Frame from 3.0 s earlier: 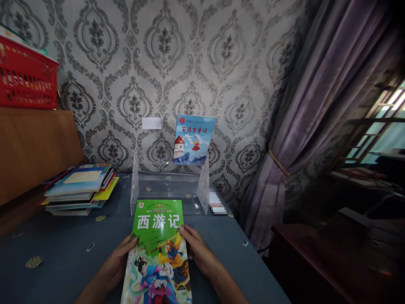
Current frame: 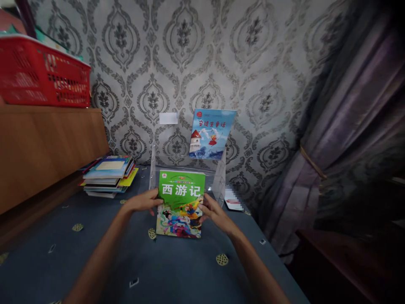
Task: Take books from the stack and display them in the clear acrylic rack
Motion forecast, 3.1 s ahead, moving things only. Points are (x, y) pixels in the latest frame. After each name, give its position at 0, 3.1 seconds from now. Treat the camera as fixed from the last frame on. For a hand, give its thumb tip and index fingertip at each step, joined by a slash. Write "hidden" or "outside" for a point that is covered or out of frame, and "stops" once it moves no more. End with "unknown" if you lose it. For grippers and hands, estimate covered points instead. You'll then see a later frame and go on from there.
green Journey to the West book: (180, 203) (209, 150)
left hand: (163, 203)/(170, 192) (194, 151)/(195, 143)
right hand: (197, 205)/(192, 194) (225, 155)/(224, 149)

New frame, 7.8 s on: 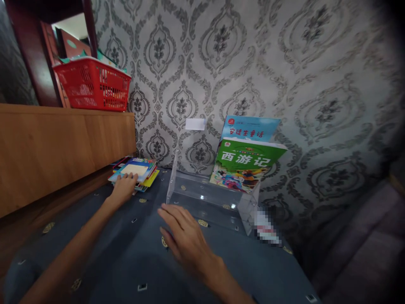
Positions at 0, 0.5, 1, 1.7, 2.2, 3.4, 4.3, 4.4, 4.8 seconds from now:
blue carp picture book: (132, 171) (122, 200) (134, 210) (169, 269) (167, 266) (157, 264) (152, 254) (151, 255) (153, 258)
left hand: (132, 183)/(137, 176) (114, 217)/(127, 211) (129, 185)/(123, 195) (180, 219)/(180, 221) (163, 240)/(167, 227) (163, 233)/(171, 228) (188, 249)/(184, 248) (188, 248)/(185, 247) (188, 252)/(185, 251)
right hand: (164, 227)/(154, 206) (146, 213)/(140, 201) (153, 235)/(157, 245) (196, 294)/outside (185, 290)/outside (192, 227)/(195, 235) (204, 230)/(197, 232) (204, 230)/(197, 232) (207, 228)/(199, 229)

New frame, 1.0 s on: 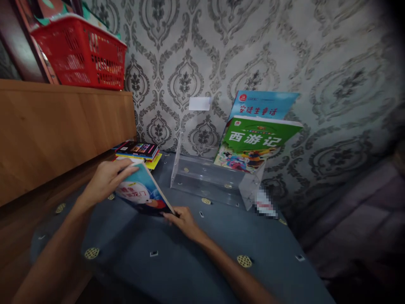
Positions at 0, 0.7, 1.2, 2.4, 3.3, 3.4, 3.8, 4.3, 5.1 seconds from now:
blue carp picture book: (143, 191) (179, 240) (175, 238) (166, 236) (161, 229) (161, 229) (162, 232) (160, 232) (161, 226)
left hand: (137, 167)/(131, 177) (186, 198)/(185, 200) (171, 217)/(173, 206) (170, 211)/(177, 206) (194, 223)/(190, 222) (194, 223)/(191, 222) (195, 226)/(191, 225) (195, 233)/(192, 227) (152, 268)/(169, 233)
right hand: (162, 213)/(165, 221) (205, 259)/(199, 289) (194, 256)/(197, 294) (197, 205)/(200, 211) (209, 207)/(202, 209) (209, 207)/(202, 209) (212, 206)/(203, 206) (202, 215)/(201, 222) (186, 218)/(187, 207)

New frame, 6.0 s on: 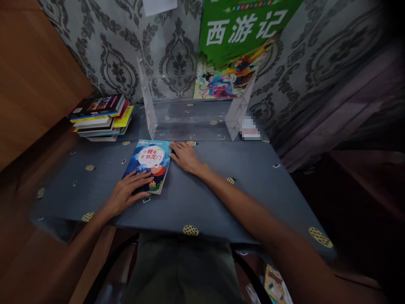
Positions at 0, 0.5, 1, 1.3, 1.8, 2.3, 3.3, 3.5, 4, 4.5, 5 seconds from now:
left hand: (149, 194)/(154, 179) (147, 188)/(153, 180) (145, 185)/(153, 180) (145, 185)/(153, 180) (146, 187)/(154, 180) (148, 193)/(154, 182) (160, 193)/(156, 185) stops
right hand: (169, 154)/(169, 148) (169, 154)/(169, 148) (169, 155)/(169, 148) (169, 155)/(168, 149) (157, 188)/(152, 183) (156, 192)/(155, 193) (159, 189)/(154, 190) (158, 192)/(153, 190) (156, 186)/(157, 162) (153, 171)/(162, 149) (158, 195)/(163, 161)

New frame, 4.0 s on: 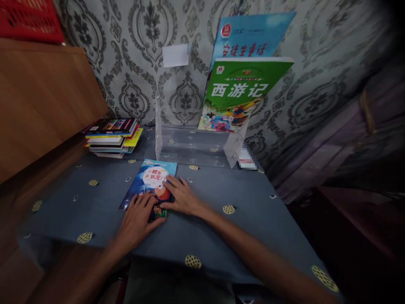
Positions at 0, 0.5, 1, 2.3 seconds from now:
left hand: (162, 216)/(158, 206) (162, 217)/(157, 205) (162, 216)/(157, 203) (133, 182)/(131, 176)
right hand: (158, 208)/(160, 183) (157, 192)/(166, 170) (159, 218)/(166, 182) (159, 224)/(160, 182)

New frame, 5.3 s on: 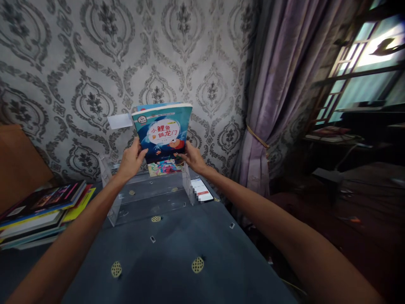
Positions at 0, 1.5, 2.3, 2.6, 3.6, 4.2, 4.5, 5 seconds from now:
blue carp picture book: (163, 135) (166, 142) (166, 150) stops
left hand: (148, 150)/(146, 141) (149, 156)/(150, 152) (149, 158)/(143, 156) (148, 153)/(143, 153) (147, 153)/(145, 152) (144, 163)/(143, 158) (132, 198)/(136, 188) (74, 213)/(74, 204)
right hand: (178, 154)/(181, 149) (182, 154)/(182, 155) (184, 152)/(182, 146) (183, 150)/(181, 152) (185, 154)/(180, 150) (184, 166)/(180, 160) (164, 202)/(155, 198) (122, 280)/(106, 274)

